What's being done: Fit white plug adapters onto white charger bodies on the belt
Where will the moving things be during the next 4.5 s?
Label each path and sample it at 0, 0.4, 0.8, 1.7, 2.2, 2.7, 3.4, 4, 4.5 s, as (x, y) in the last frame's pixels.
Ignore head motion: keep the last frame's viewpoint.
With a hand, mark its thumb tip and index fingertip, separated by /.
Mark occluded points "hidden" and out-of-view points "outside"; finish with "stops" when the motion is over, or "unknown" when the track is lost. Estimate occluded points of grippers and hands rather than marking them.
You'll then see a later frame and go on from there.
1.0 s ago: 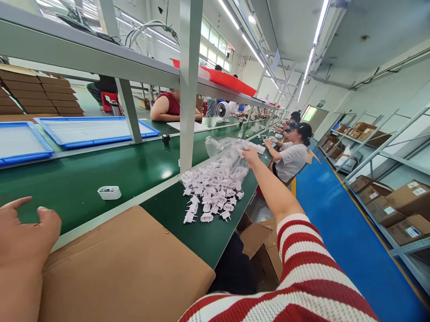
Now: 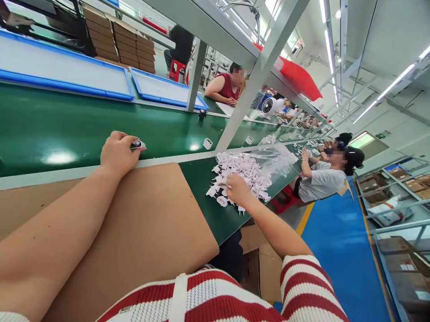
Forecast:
white charger body: (137, 145) (159, 139) (147, 197) (130, 203) (140, 202) (83, 145) (22, 152) stops
white charger body: (208, 143) (208, 143) (208, 143) (208, 143) (208, 143) (208, 143) (163, 158) (169, 193) (167, 193)
white plug adapter: hidden (213, 186) (170, 216) (118, 201) (134, 202) (79, 139) (13, 142) stops
white plug adapter: hidden hidden hidden hidden hidden (203, 175) (190, 174) (175, 189) (174, 189)
left hand: (143, 142)/(136, 138) (169, 145)/(164, 138) (160, 198)/(157, 194) (160, 199)/(150, 205) (162, 200)/(160, 194) (107, 148)/(92, 140) (166, 163)/(169, 156) (175, 196)/(170, 198) (174, 198)/(168, 199)
right hand: (227, 187)/(215, 184) (218, 190)/(208, 182) (190, 211)/(180, 212) (170, 193)/(162, 198) (165, 193)/(156, 184) (203, 179)/(198, 171) (186, 172)/(188, 168) (181, 193)/(167, 188) (182, 192)/(170, 189)

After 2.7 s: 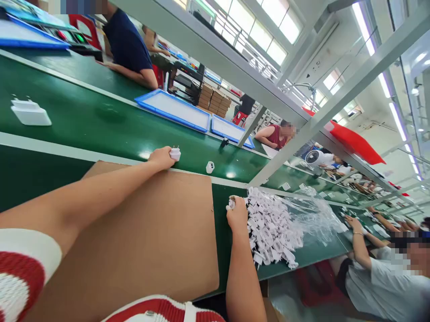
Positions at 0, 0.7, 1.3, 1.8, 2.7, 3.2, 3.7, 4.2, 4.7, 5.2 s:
white charger body: (175, 155) (154, 152) stops
white charger body: (210, 167) (209, 177) (195, 205) (193, 204) (202, 224) (185, 155) (171, 152) (154, 148) (135, 145) (135, 145)
white charger body: hidden hidden (240, 175) (240, 175) (240, 175) (240, 175) (240, 175) (237, 172) (205, 205) (189, 204)
white plug adapter: (175, 151) (154, 146) stops
white plug adapter: (232, 203) (223, 197) (206, 206) (206, 206) (205, 217) (183, 150) (171, 147) (158, 143) (143, 140) (143, 140)
white plug adapter: hidden hidden hidden hidden hidden hidden (224, 206) (224, 207) (221, 202) (198, 201)
left hand: (180, 160)/(175, 153) (208, 182)/(212, 177) (204, 212)/(199, 213) (203, 213)/(198, 212) (204, 227)/(200, 221) (188, 158)/(181, 159) unknown
right hand: (231, 207)/(229, 198) (221, 194)/(223, 192) (209, 211)/(201, 203) (210, 212)/(203, 205) (218, 199)/(215, 193) (235, 209)/(233, 200) (212, 208)/(210, 197) (211, 211)/(212, 203) (218, 199)/(219, 195) (208, 205)/(209, 199)

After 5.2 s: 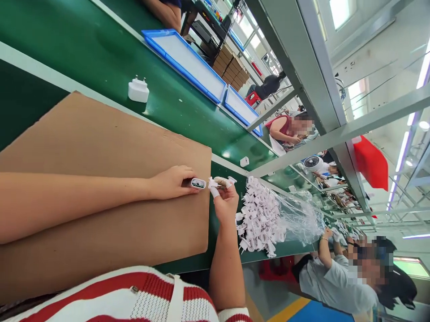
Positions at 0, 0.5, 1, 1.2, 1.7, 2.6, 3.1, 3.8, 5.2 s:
white charger body: (198, 183) (191, 182) (190, 182) (192, 182) (206, 161) (174, 116) stops
white charger body: (245, 162) (245, 162) (245, 162) (245, 162) (245, 162) (217, 144) (199, 179) stops
white plug adapter: (213, 184) (196, 181) (195, 180) (197, 180) (208, 157) (175, 109) stops
white plug adapter: hidden hidden hidden hidden hidden (228, 200) (260, 205) (210, 183) (206, 179)
left hand: (200, 190)/(196, 187) (199, 189)/(191, 188) (198, 189)/(190, 189) (198, 189)/(190, 189) (203, 164)/(201, 159) (219, 153)/(220, 149) (202, 184)/(201, 178) (203, 190)/(195, 188) (202, 189)/(193, 189)
right hand: (211, 186)/(212, 180) (205, 186)/(198, 179) (206, 188)/(199, 185) (207, 189)/(202, 187) (222, 180)/(227, 174) (211, 185)/(214, 177) (222, 181)/(223, 176) (211, 185)/(211, 179) (212, 188)/(206, 183)

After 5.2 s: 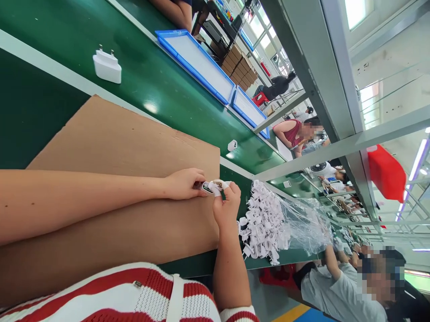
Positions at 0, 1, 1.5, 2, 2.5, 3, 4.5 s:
white charger body: (208, 188) (211, 194) (227, 213) (201, 125) (101, 54) stops
white charger body: (232, 145) (232, 145) (232, 145) (232, 145) (206, 127) (207, 184) (199, 135)
white plug adapter: (215, 187) (216, 192) (246, 233) (224, 132) (188, 117) stops
white plug adapter: hidden hidden (240, 233) (244, 231) (238, 228) (226, 217) (201, 131)
left hand: (208, 194)/(199, 192) (210, 194)/(198, 192) (211, 196)/(210, 186) (204, 128)/(194, 118) (202, 129)/(201, 124) (204, 186)/(207, 170) (197, 140)/(194, 136)
right hand: (218, 192)/(212, 187) (217, 193)/(212, 194) (216, 199)/(227, 186) (240, 234)/(240, 218) (234, 215)/(232, 209) (225, 207)/(226, 204) (240, 212)/(243, 201)

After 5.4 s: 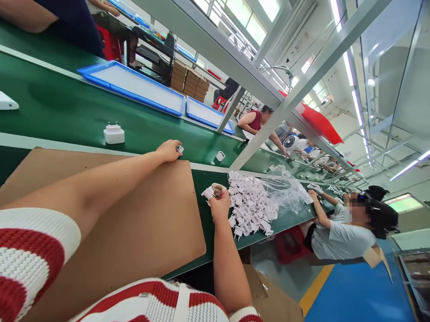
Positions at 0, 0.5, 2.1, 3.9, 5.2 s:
white charger body: (179, 149) (166, 187) (113, 177) hidden outside
white charger body: (220, 157) (220, 157) (220, 157) (186, 179) (172, 191)
white plug adapter: (209, 192) (196, 190) (151, 180) hidden outside
left hand: (187, 154)/(182, 147) (182, 196)/(174, 189) (173, 194)/(165, 198) (180, 188)/(187, 179) (176, 197)/(170, 198)
right hand: (206, 190)/(214, 184) (197, 193)/(202, 188) (180, 191)/(174, 193) (199, 184)/(203, 184) (180, 189)/(181, 188)

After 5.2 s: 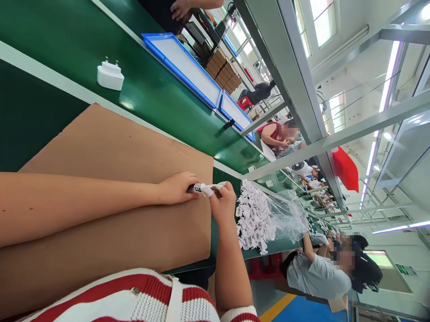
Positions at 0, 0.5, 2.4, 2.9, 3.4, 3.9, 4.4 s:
white charger body: (198, 188) (198, 188) hidden hidden (188, 123) stops
white charger body: (252, 169) (252, 169) (252, 169) (252, 169) (252, 169) (219, 151) (213, 146)
white plug adapter: (206, 189) (204, 186) hidden hidden (193, 119) stops

